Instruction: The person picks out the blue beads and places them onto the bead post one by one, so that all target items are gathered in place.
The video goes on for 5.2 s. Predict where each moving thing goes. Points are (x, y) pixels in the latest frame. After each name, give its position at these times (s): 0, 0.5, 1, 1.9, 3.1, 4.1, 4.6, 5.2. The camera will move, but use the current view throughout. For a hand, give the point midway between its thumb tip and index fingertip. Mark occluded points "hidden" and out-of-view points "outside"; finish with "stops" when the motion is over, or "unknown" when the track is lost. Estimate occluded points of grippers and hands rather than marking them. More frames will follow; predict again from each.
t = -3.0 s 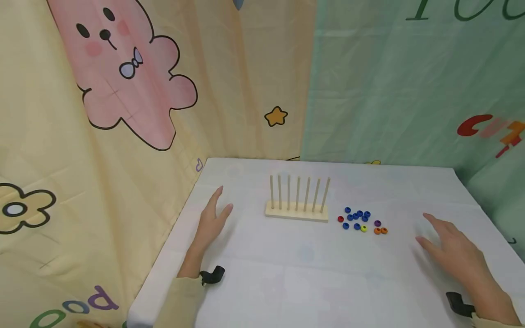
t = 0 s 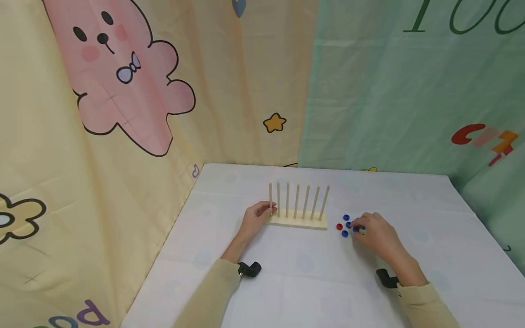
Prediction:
blue bead: (356, 230) (356, 222) (352, 209) (338, 188) (328, 188) (326, 192) (326, 197) (325, 201)
right hand: (353, 233) (353, 225) (348, 212) (334, 190) (325, 188) (323, 194) (323, 199) (322, 204)

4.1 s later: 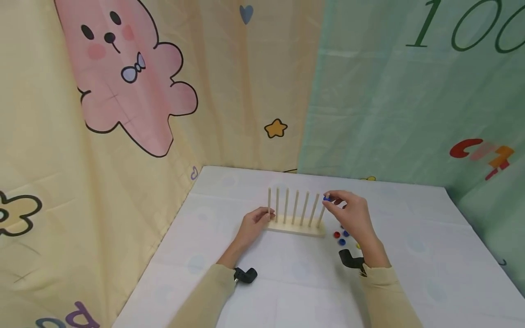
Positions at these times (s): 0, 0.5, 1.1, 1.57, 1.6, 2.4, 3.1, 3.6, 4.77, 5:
blue bead: (326, 199) (326, 203) (325, 207) (324, 210) (324, 210) (320, 220) (319, 224) stops
right hand: (323, 200) (323, 205) (321, 211) (320, 213) (320, 214) (317, 223) (316, 228) (318, 226) (347, 234) (347, 239)

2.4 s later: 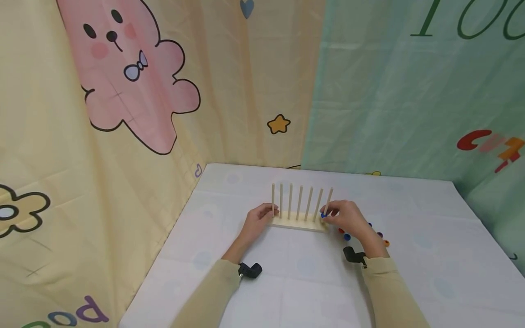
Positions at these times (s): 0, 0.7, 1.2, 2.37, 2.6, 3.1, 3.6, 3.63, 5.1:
right hand: (321, 219) (320, 224) (322, 222) (352, 230) (351, 234) (347, 240) stops

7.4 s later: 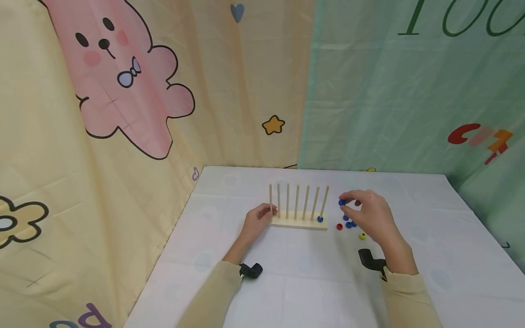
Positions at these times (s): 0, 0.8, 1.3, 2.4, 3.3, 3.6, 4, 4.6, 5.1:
blue bead: (342, 202) (337, 188) (332, 185) (328, 187) (327, 190) (327, 192) (326, 195) (325, 200) (324, 206)
right hand: (341, 206) (335, 190) (329, 186) (324, 188) (322, 191) (322, 193) (322, 195) (322, 202) (320, 207)

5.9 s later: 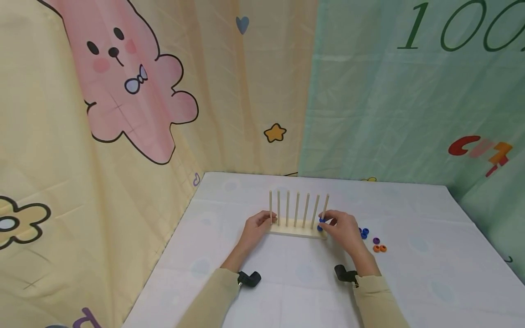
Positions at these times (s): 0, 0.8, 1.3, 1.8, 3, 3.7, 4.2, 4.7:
right hand: (319, 222) (318, 227) (321, 225) (334, 223) (346, 236) stops

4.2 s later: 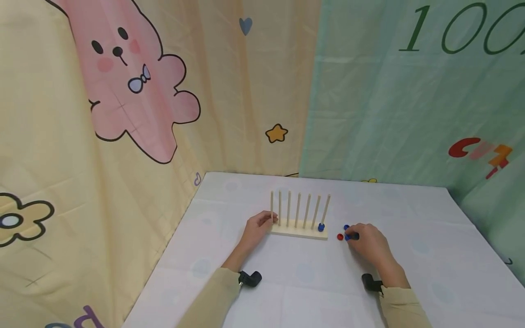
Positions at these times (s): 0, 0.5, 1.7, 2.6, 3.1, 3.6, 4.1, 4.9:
blue bead: (348, 237) (349, 234) (350, 224) (348, 218) (348, 213) (347, 206) (340, 200) (332, 196)
right hand: (347, 241) (348, 237) (349, 227) (347, 220) (346, 216) (345, 209) (339, 202) (329, 197)

